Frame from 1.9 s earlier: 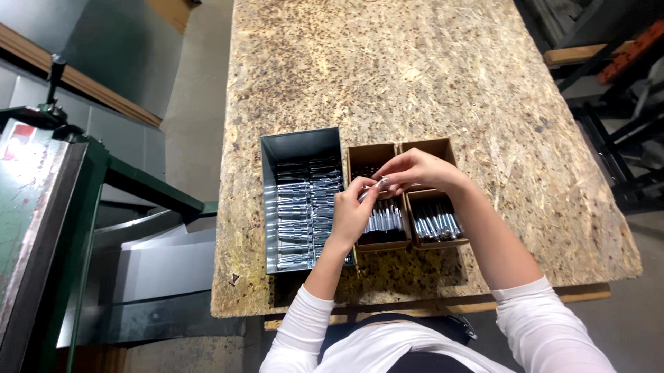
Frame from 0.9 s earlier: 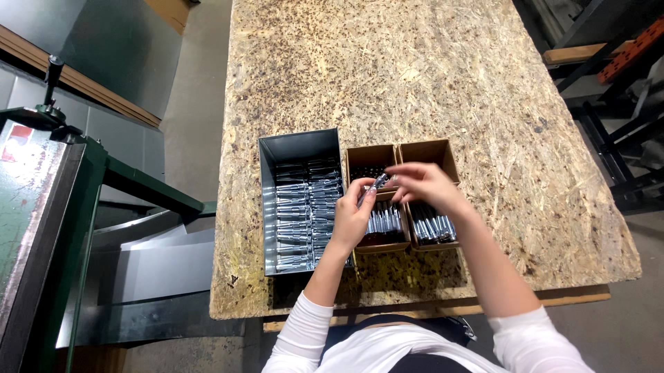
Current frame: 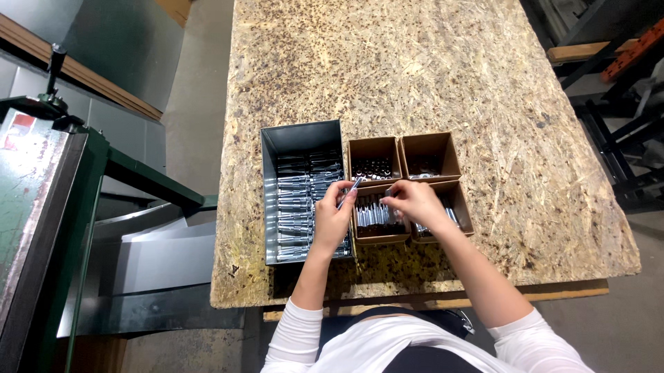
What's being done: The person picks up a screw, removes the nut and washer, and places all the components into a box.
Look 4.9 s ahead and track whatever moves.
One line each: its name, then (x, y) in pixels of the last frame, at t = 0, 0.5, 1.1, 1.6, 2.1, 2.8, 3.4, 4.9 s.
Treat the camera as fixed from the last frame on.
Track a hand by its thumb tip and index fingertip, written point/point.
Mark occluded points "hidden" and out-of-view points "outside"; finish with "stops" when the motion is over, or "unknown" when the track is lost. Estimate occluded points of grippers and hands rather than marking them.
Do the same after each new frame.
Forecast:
silver metal sleeve: (350, 193) (345, 195) (407, 175) (424, 209) (425, 216) hidden hidden hidden
silver screw: (390, 202) (371, 213) hidden hidden hidden hidden hidden hidden
left hand: (353, 193)/(355, 188) (349, 196)/(350, 191) (398, 210)/(407, 177) (369, 199)/(377, 190) (291, 186)/(297, 178) (327, 214)/(332, 203) (322, 199)/(325, 192) (406, 206)/(401, 206)
right hand: (381, 204)/(386, 198) (359, 204)/(365, 197) (408, 179)/(404, 172) (418, 217)/(423, 210) (420, 207)/(416, 201) (357, 204)/(351, 202) (357, 205)/(351, 203) (418, 202)/(414, 183)

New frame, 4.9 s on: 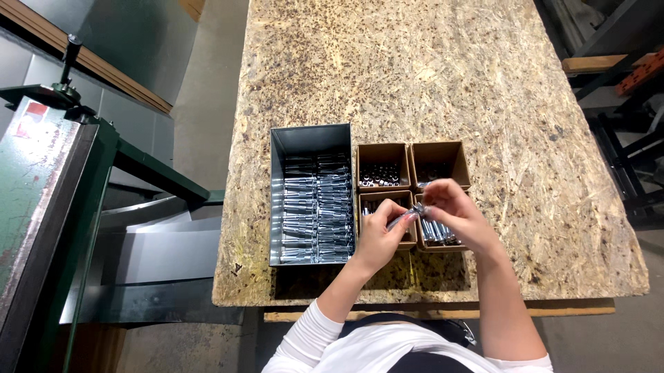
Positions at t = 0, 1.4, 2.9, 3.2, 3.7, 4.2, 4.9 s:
silver metal sleeve: (399, 219) (380, 208) (358, 201) (353, 200) (376, 193) (378, 194) (381, 200)
silver screw: (406, 216) (384, 204) (363, 196) (357, 195) (383, 189) (385, 190) (390, 195)
small hex nut: (420, 208) (392, 191) (376, 168) hidden hidden hidden hidden
small metal washer: (417, 210) (390, 196) (367, 188) (361, 186) (391, 186) hidden hidden
left hand: (414, 217)/(409, 215) (379, 197)/(379, 206) (357, 190)/(366, 196) (351, 190)/(360, 195) (385, 189)/(386, 192) (380, 191)/(382, 192) (394, 198)/(394, 187)
right hand: (426, 212)/(423, 193) (389, 188)/(384, 186) (375, 170)/(373, 161) (372, 181)/(368, 182) (392, 184)/(387, 181) (425, 187)/(425, 179) (394, 194)/(388, 188)

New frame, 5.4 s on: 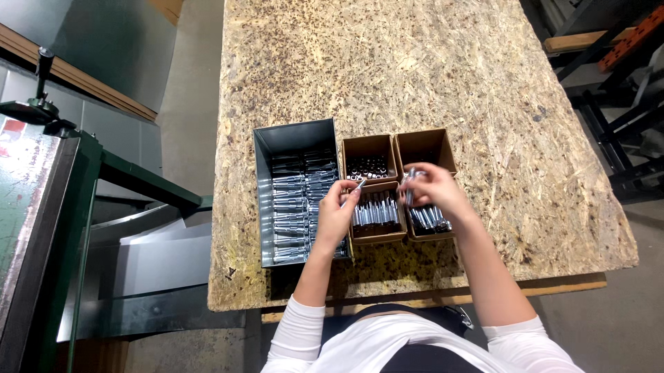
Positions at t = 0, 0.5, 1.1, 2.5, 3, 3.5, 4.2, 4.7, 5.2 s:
silver metal sleeve: (353, 192) (352, 193) (374, 188) hidden hidden hidden hidden hidden hidden
silver screw: (410, 186) (388, 205) hidden hidden hidden hidden hidden hidden hidden
silver metal sleeve: hidden hidden hidden hidden hidden hidden (347, 201) (366, 202) (366, 201)
silver screw: hidden hidden hidden hidden hidden hidden (351, 198) (370, 199) (371, 198)
small hex nut: hidden hidden hidden hidden hidden hidden (362, 191) (382, 189) (384, 186)
left hand: (357, 193)/(359, 187) (357, 194)/(358, 189) (376, 202)/(381, 181) (283, 209)/(291, 202) (320, 226)/(327, 215) (323, 221)/(328, 217) (358, 205)/(352, 194) (378, 203)/(374, 194) (378, 202)/(378, 190)
right hand: (404, 185)/(404, 167) (386, 207)/(383, 190) (407, 192)/(401, 186) (401, 201)/(398, 196) (352, 206)/(348, 205) (358, 201)/(354, 201) (360, 183)/(369, 205) (381, 183)/(375, 180) (386, 185)/(383, 182)

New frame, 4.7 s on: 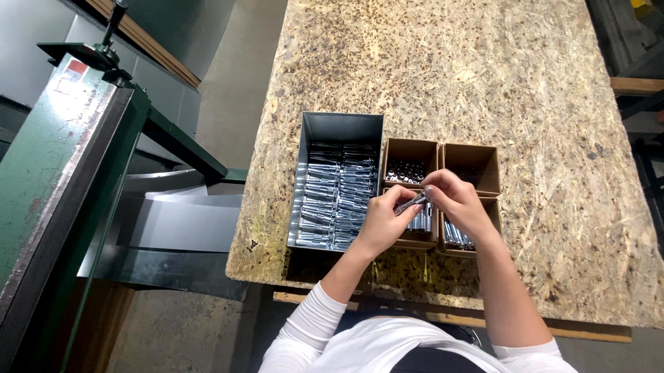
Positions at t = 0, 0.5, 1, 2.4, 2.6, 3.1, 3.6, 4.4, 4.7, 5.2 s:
silver metal sleeve: (407, 204) (408, 203) (411, 204) (381, 185) (382, 187) (399, 184) (391, 184) (391, 187) (381, 183) (379, 186)
silver screw: (412, 202) (414, 201) (417, 202) (386, 180) (387, 183) (406, 180) (397, 179) (440, 173) (413, 203) (399, 212)
small metal washer: (422, 197) (425, 195) (429, 197) (393, 175) (393, 178) (452, 158) hidden hidden hidden hidden
left hand: (419, 207)/(417, 197) (420, 206)/(422, 194) (421, 209)/(422, 198) (387, 188)/(385, 180) (391, 189)/(389, 180) (408, 188)/(410, 178) (397, 187)/(397, 175) (394, 191)/(393, 175) (381, 187)/(380, 176) (380, 188)/(379, 176)
right hand: (427, 188)/(421, 184) (431, 191)/(429, 187) (434, 189)/(428, 181) (397, 178)/(394, 178) (398, 157)/(394, 158) (452, 166)/(451, 155) (451, 173)/(458, 171) (444, 159)/(441, 158) (407, 215)/(408, 195) (396, 211)/(396, 201)

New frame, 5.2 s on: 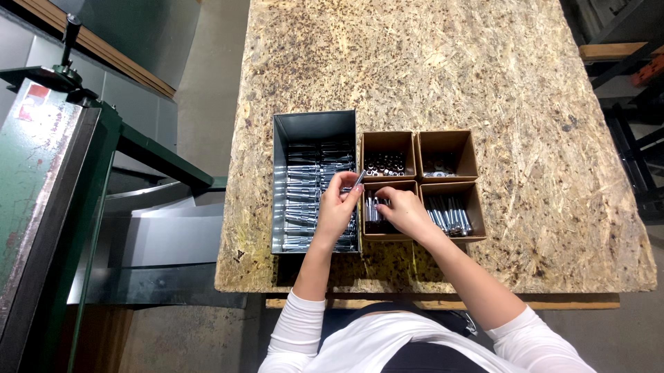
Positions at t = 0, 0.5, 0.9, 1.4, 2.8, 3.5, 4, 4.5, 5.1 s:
silver metal sleeve: (356, 183) (405, 181) (472, 175) (455, 197) hidden hidden hidden hidden hidden
silver metal sleeve: hidden hidden hidden hidden hidden (339, 199) (375, 207) (396, 204) (399, 199)
silver screw: hidden hidden hidden hidden hidden (343, 197) (379, 204) (401, 201) (404, 196)
small hex nut: hidden hidden hidden hidden hidden hidden (389, 197) (416, 192) (418, 187)
small metal washer: hidden hidden hidden hidden hidden hidden (386, 200) (411, 195) (414, 191)
left hand: (358, 186)/(356, 174) (393, 203)/(407, 174) (374, 190)/(379, 176) (349, 194)/(355, 188) (338, 223)/(342, 213) (347, 203)/(344, 196) (384, 208)/(381, 205) (409, 203)/(405, 200) (412, 197)/(408, 196)
right hand: (378, 206)/(377, 196) (401, 184)/(397, 176) (474, 172)/(469, 165) (446, 215)/(452, 198) (371, 188)/(368, 185) (360, 190)/(358, 188) (389, 187)/(383, 191) (419, 189)/(415, 185) (422, 184)/(415, 181)

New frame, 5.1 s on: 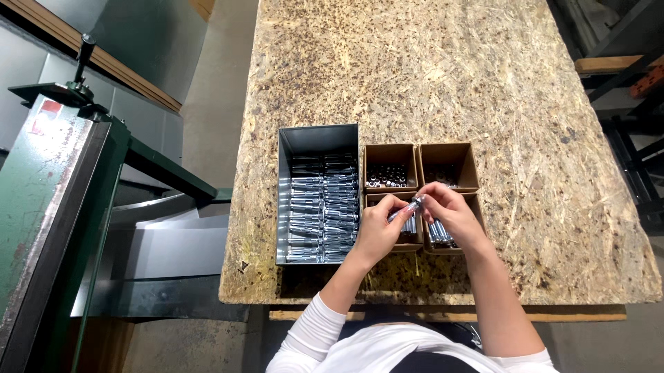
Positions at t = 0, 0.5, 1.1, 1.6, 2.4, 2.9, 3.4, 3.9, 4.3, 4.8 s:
silver metal sleeve: (400, 211) (393, 199) (378, 196) (377, 195) (362, 194) (379, 192) (404, 198) (381, 189) (385, 193) (378, 198)
silver screw: (406, 208) (399, 196) (384, 191) (382, 191) (366, 189) (385, 188) (411, 196) (387, 184) (393, 187) (425, 179)
small hex nut: (419, 200) (410, 189) (390, 184) (389, 182) hidden hidden hidden hidden hidden hidden
small metal washer: (415, 203) (405, 192) (387, 188) (385, 187) (371, 182) (390, 185) (452, 177) hidden hidden hidden
left hand: (413, 209)/(409, 208) (400, 196)/(400, 197) (380, 186)/(380, 193) (379, 186)/(379, 194) (361, 185)/(362, 192) (383, 186)/(383, 189) (407, 200)/(409, 196) (384, 191)/(387, 182) (399, 193)/(399, 180) (383, 202)/(384, 191)
right hand: (423, 197)/(416, 194) (411, 187)/(408, 184) (395, 173)/(389, 165) (388, 178)/(388, 178) (385, 183)/(380, 185) (396, 161)/(382, 164) (452, 181)/(452, 162) (423, 186)/(427, 181) (405, 195)/(400, 183) (432, 171)/(422, 174)

